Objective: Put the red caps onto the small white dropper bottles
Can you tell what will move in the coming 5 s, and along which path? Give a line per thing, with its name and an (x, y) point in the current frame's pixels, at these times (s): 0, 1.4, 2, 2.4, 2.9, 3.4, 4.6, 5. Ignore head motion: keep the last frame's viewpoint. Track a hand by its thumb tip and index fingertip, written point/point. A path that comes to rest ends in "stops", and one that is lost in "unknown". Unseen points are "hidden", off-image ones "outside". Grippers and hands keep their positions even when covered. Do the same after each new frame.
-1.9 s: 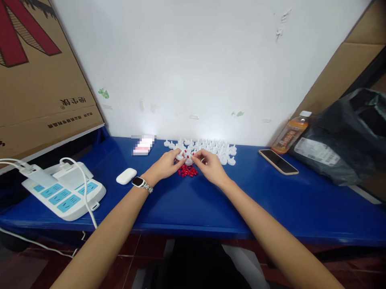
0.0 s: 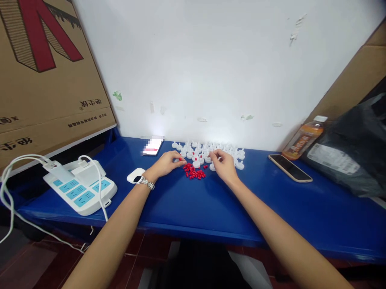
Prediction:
small white dropper bottle: (213, 167) (214, 168) (213, 167) (197, 161) (193, 159) (197, 160) (203, 159) (202, 163)
small red cap: (205, 168) (205, 168) (205, 168) (205, 167) (204, 165) (204, 154) (203, 153) (202, 158)
left hand: (188, 162)/(186, 165) (184, 161)/(183, 160) (191, 157)/(190, 154) (203, 165)/(204, 159) (198, 162)/(196, 161) (203, 162)/(200, 161) (197, 160)/(195, 147) (194, 158)/(193, 155)
right hand: (211, 152)/(209, 159) (198, 153)/(198, 156) (213, 164)/(213, 165) (203, 156)/(202, 158) (205, 166)/(205, 167) (206, 152)/(205, 153) (205, 155)/(207, 155) (209, 154)/(207, 153)

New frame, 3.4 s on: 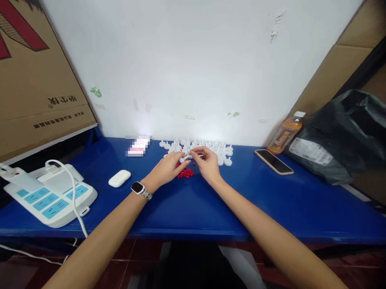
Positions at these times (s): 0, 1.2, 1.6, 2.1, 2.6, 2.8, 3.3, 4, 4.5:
small white dropper bottle: hidden hidden hidden (210, 155) (203, 158) (203, 157) (186, 159) (183, 156) (184, 159)
left hand: (189, 162)/(188, 161) (183, 160)/(181, 146) (180, 157)/(180, 154) (187, 162)/(186, 161) (189, 163)/(189, 162) (189, 163)/(189, 163) (191, 163)/(194, 156) (187, 160)/(187, 157) (189, 162)/(189, 161)
right hand: (192, 151)/(192, 152) (192, 153)/(194, 154) (196, 153)/(195, 151) (208, 156)/(208, 153) (201, 160)/(201, 154) (202, 157)/(202, 155) (192, 155)/(189, 158) (194, 162)/(196, 162) (196, 166)/(197, 166)

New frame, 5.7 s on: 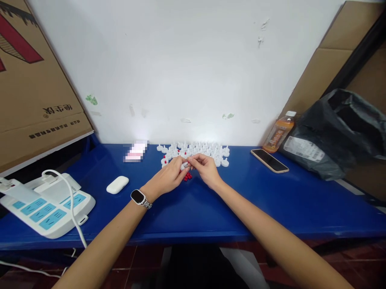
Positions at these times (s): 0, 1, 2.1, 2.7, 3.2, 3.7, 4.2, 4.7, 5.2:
small white dropper bottle: (185, 165) (194, 166) hidden hidden hidden hidden hidden hidden hidden
small white dropper bottle: hidden hidden hidden (177, 163) (185, 167) (185, 164) (194, 166) stops
small red cap: hidden hidden hidden (186, 160) (188, 160) (187, 157) (195, 161) stops
left hand: (189, 169)/(188, 167) (181, 163)/(181, 160) (176, 158)/(175, 164) (182, 166)/(178, 167) (188, 171)/(187, 170) (187, 169)/(186, 167) (185, 163)/(183, 148) (180, 161)/(180, 157) (177, 160)/(179, 158)
right hand: (188, 159)/(188, 161) (193, 162)/(193, 161) (183, 180)/(185, 181) (187, 163)/(187, 164) (188, 158)/(191, 159) (187, 158)/(187, 162) (195, 150)/(196, 151) (193, 157)/(191, 158) (207, 161)/(204, 157)

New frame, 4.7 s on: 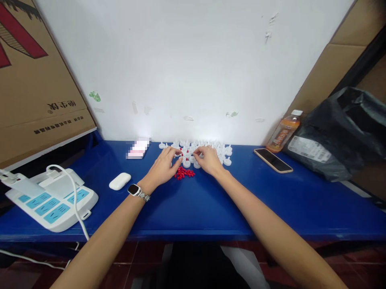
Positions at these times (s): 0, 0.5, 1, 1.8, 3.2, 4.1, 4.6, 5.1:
small white dropper bottle: hidden (208, 160) (185, 162) (184, 160) (200, 155) (200, 162) (200, 162) hidden
small white dropper bottle: hidden hidden hidden hidden hidden hidden (183, 144) (179, 152)
left hand: (182, 159)/(183, 155) (180, 157)/(182, 155) (191, 166)/(193, 158) (189, 164)/(188, 165) (189, 165)/(187, 148) (165, 151)/(168, 148) (170, 153)/(171, 152) (181, 158)/(180, 149)
right hand: (195, 155)/(193, 156) (210, 159)/(207, 155) (190, 158)/(189, 157) (196, 165)/(195, 166) (203, 152)/(206, 151) (197, 151)/(196, 152) (186, 145)/(186, 147) (183, 145)/(183, 147)

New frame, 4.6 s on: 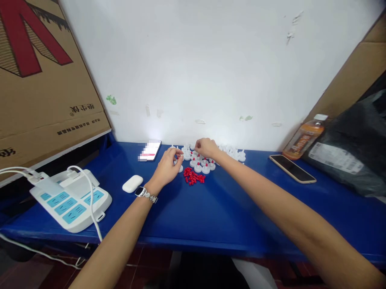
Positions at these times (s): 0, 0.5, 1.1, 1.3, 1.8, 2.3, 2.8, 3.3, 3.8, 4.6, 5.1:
small white dropper bottle: (194, 148) (192, 156) (191, 164) (191, 164) (199, 168) (202, 166) (213, 177) (209, 172) stops
small red cap: hidden hidden hidden hidden (205, 160) (202, 176) (199, 194) hidden hidden hidden hidden
left hand: (182, 157)/(183, 155) (194, 163)/(193, 153) (196, 167)/(197, 161) (197, 168)/(197, 162) (203, 172)/(204, 166) (204, 173)/(203, 172) (204, 183)/(192, 179) (199, 182)/(192, 182) (182, 161)/(178, 165) (182, 163)/(181, 166) (180, 165)/(181, 163)
right hand: (197, 148)/(197, 150) (196, 149)/(196, 151) (202, 182)/(204, 182) (202, 177)/(204, 178) (207, 160)/(207, 162) (205, 162)/(205, 167) (215, 173)/(215, 172) (209, 170)/(210, 168) (210, 163)/(211, 163) (197, 150)/(195, 150) (193, 153)/(192, 152)

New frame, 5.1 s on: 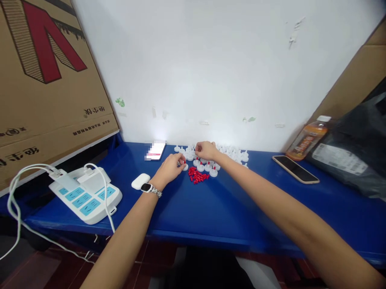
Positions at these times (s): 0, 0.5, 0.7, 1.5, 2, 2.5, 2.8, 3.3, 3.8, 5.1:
small white dropper bottle: hidden (189, 151) (188, 157) (194, 164) (197, 164) (200, 165) (201, 162) (203, 163) hidden hidden
left hand: (185, 164)/(186, 162) (183, 158)/(183, 155) (193, 161)/(193, 154) (197, 168)/(197, 163) (201, 168)/(200, 165) (204, 169)/(205, 164) (205, 167)/(205, 164) (207, 167)/(207, 163) (183, 157)/(182, 157) (198, 166)/(197, 161)
right hand: (197, 153)/(196, 152) (191, 149)/(191, 151) (192, 151)/(193, 154) (203, 171)/(204, 173) (205, 157)/(205, 159) (206, 158)/(204, 160) (207, 156)/(207, 161) (206, 156)/(207, 160) (197, 151)/(197, 152) (199, 158)/(199, 161)

